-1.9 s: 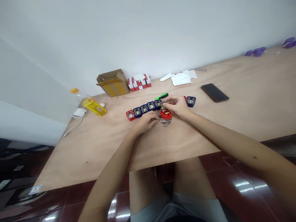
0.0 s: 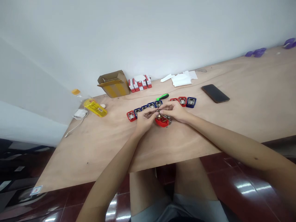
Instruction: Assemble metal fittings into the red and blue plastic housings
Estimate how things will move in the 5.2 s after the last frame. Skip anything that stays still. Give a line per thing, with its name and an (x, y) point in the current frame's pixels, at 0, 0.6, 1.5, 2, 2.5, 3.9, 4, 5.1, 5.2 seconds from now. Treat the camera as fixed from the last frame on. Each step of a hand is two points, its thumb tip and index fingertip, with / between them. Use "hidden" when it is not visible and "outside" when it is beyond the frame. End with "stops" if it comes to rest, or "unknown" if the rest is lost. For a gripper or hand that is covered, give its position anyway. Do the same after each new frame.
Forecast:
red plastic housing with metal fitting: (161, 121) (159, 121) (155, 118) (157, 119) (158, 119) (157, 119) (157, 119) (154, 120) (154, 120)
left hand: (160, 113)/(158, 109) (158, 111)/(159, 109) (154, 108)/(153, 107) (157, 110)/(156, 108) stops
right hand: (160, 113)/(159, 110) (160, 111)/(159, 110) (167, 113)/(166, 115) (161, 113)/(159, 112) (161, 114)/(158, 114) (161, 113)/(159, 113) (161, 114)/(158, 114) (162, 113)/(158, 112) (162, 113)/(158, 111)

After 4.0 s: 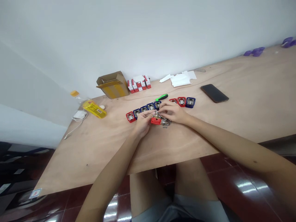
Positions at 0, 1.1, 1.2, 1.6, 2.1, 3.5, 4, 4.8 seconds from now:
red plastic housing with metal fitting: (156, 120) (153, 120) (153, 120) (153, 120) (153, 120) (154, 120) (150, 116) (151, 116)
left hand: (157, 112)/(157, 111) (156, 112)/(157, 110) (156, 112)/(156, 110) (156, 112)/(156, 111) (156, 112)/(156, 111) (157, 113)/(157, 112) (152, 110)/(151, 105) (152, 110)/(151, 108)
right hand: (160, 114)/(158, 114) (161, 114)/(157, 112) (161, 113)/(157, 112) (161, 114)/(157, 113) (160, 114)/(158, 112) (160, 114)/(158, 114) (171, 107)/(167, 113) (169, 109)/(165, 113)

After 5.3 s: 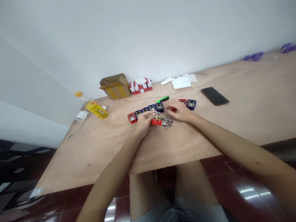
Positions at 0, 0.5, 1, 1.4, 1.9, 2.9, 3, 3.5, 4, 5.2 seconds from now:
left hand: (158, 113)/(157, 111) (161, 114)/(160, 114) stops
right hand: (167, 110)/(165, 111) (163, 114)/(160, 113) (161, 117)/(159, 117) (160, 117)/(159, 118) (160, 117)/(158, 118) (162, 117)/(158, 117) (162, 116)/(158, 117) (161, 117)/(160, 118) (161, 117)/(158, 117) (162, 117)/(157, 117)

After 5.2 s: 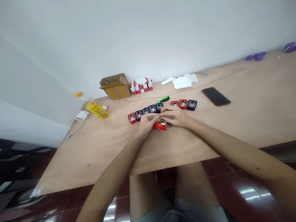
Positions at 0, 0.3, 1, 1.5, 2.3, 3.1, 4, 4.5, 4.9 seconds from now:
red plastic housing with metal fitting: (161, 125) (160, 124) (161, 125) (161, 125) (160, 124) (152, 124) (146, 117) (153, 121) (157, 124)
left hand: (162, 116)/(161, 115) (162, 115)/(161, 115) (162, 116)/(161, 115) (162, 116)/(162, 115) (161, 115)/(160, 115) (155, 115)/(157, 118) (145, 110)/(144, 109) (153, 113)/(152, 112) (158, 115)/(158, 115)
right hand: (162, 117)/(158, 118) (163, 117)/(158, 117) (162, 117)/(159, 117) (163, 118)/(158, 117) (164, 117)/(159, 116) (164, 113)/(157, 111) (163, 120)/(161, 122) (163, 119)/(162, 121) (162, 114)/(159, 112)

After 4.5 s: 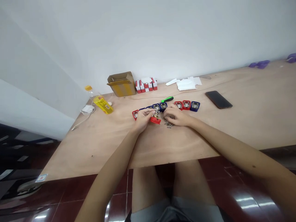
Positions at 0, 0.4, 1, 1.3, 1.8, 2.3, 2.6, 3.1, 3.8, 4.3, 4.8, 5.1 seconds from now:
red plastic housing with metal fitting: (156, 119) (160, 122) (161, 123) (162, 123) (162, 124) (162, 124) (161, 124) (161, 124) (159, 122) (159, 123) (160, 123) (162, 123)
left hand: (157, 111)/(156, 110) (162, 113)/(161, 114) (164, 115)/(163, 115) (164, 114)/(164, 115) (164, 115)/(164, 115) (164, 115)/(163, 115) (164, 115)/(164, 115) (164, 115)/(163, 115) (162, 114)/(162, 114) stops
right hand: (166, 118)/(165, 120) (165, 112)/(163, 111) (163, 116)/(160, 116) (162, 116)/(161, 116) (163, 117)/(161, 117) (164, 117)/(160, 117) (164, 117)/(160, 117) (164, 117)/(160, 117) (165, 116)/(159, 112) stops

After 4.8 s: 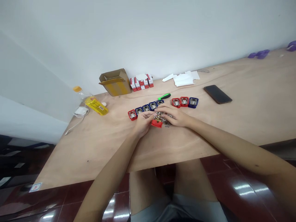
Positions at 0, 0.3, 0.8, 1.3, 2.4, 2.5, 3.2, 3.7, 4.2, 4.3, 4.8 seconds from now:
red plastic housing with metal fitting: (157, 122) (159, 122) (158, 123) (158, 123) (160, 121) (161, 121) (164, 120) stops
right hand: (163, 116)/(155, 113) (163, 117)/(155, 113) (163, 116)/(156, 113) (164, 116)/(156, 113) (162, 115)/(157, 114) (162, 114)/(157, 114) (160, 114)/(160, 113) (161, 113)/(161, 113) stops

